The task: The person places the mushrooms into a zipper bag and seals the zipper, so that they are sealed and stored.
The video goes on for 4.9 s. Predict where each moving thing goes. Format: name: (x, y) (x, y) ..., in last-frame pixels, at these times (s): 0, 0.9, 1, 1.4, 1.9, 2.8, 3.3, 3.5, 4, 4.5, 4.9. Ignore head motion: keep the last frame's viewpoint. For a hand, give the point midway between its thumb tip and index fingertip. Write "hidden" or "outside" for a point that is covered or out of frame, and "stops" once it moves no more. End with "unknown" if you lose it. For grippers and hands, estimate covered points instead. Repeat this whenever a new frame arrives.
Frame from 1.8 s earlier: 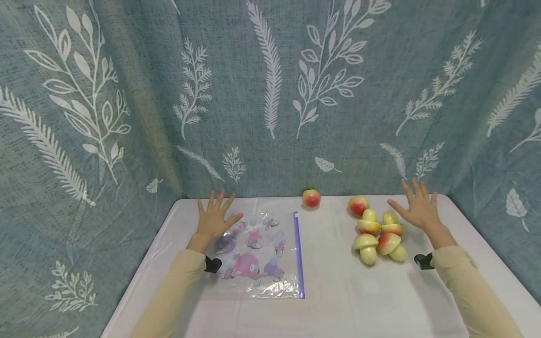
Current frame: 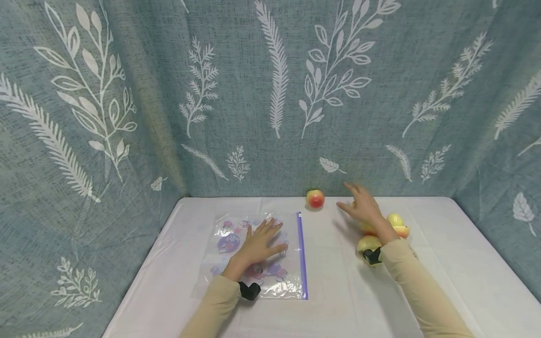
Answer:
left hand: (273, 232) (283, 248) (283, 248) (284, 248) (286, 247) (290, 248) (290, 247) (290, 246) (288, 245) stops
right hand: (329, 193) (313, 196) (312, 197) (308, 198) (306, 200) stops

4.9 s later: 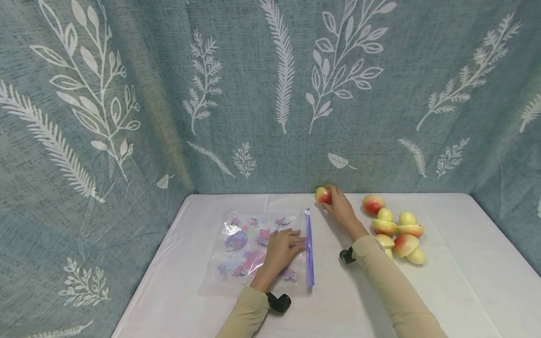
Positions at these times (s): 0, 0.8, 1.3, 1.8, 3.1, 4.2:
yellow toy mushroom with red cap: (324, 195) (327, 196) (328, 196) (330, 197) (333, 202) (336, 208)
left hand: (295, 240) (295, 235) (295, 234) (295, 231) (294, 225) unknown
right hand: (311, 194) (315, 194) (317, 194) (317, 195) (322, 201) (324, 206)

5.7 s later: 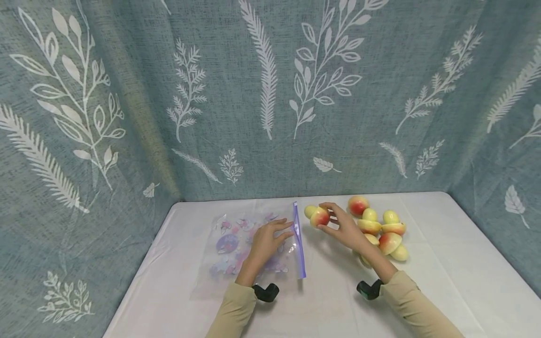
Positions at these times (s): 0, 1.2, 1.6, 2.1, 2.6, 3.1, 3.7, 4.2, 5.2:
yellow toy mushroom with red cap: (317, 216) (313, 220) (310, 223) (307, 226) (306, 229) (304, 229) (303, 232) (301, 234) (297, 237)
right hand: (307, 215) (303, 220) (301, 221) (298, 223) (295, 226) (296, 226) (294, 230) stops

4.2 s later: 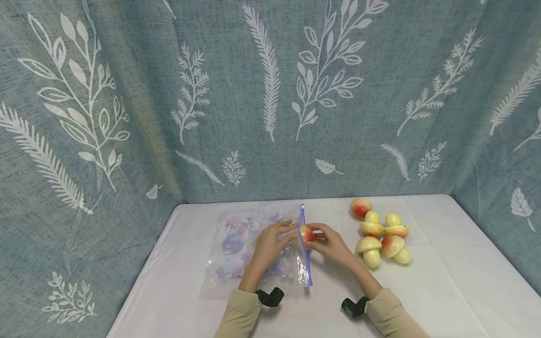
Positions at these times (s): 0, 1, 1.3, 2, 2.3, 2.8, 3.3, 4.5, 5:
yellow toy mushroom with red cap: (303, 236) (299, 238) (299, 239) (297, 242) (296, 242) (296, 246) (296, 251) (293, 254) (293, 254)
right hand: (295, 233) (294, 233) (294, 233) (294, 233) (294, 233) (294, 233) (294, 233) (300, 231) (306, 227)

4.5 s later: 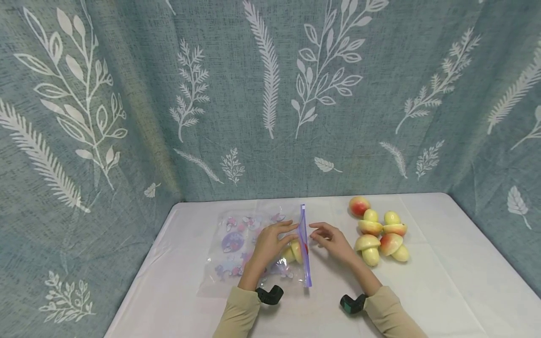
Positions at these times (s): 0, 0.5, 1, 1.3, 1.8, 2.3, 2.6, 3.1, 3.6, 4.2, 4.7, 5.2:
right hand: (300, 229) (306, 225) (309, 224) (311, 223) (317, 221) (322, 219) (326, 218) (333, 220) (342, 221) (347, 226) (349, 230) (350, 236)

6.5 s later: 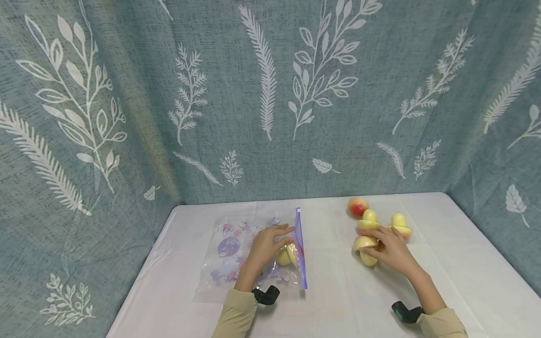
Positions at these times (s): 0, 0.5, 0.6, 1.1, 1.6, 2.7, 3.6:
yellow toy mushroom with red cap: (367, 250) (366, 246) (365, 245) (363, 241) (358, 237) (347, 236) (343, 234)
yellow toy mushroom with red cap: (400, 226) (410, 229) (411, 230) (406, 227) stops
right hand: (347, 238) (348, 235) (348, 234) (346, 231) (342, 228) (335, 227) (331, 226)

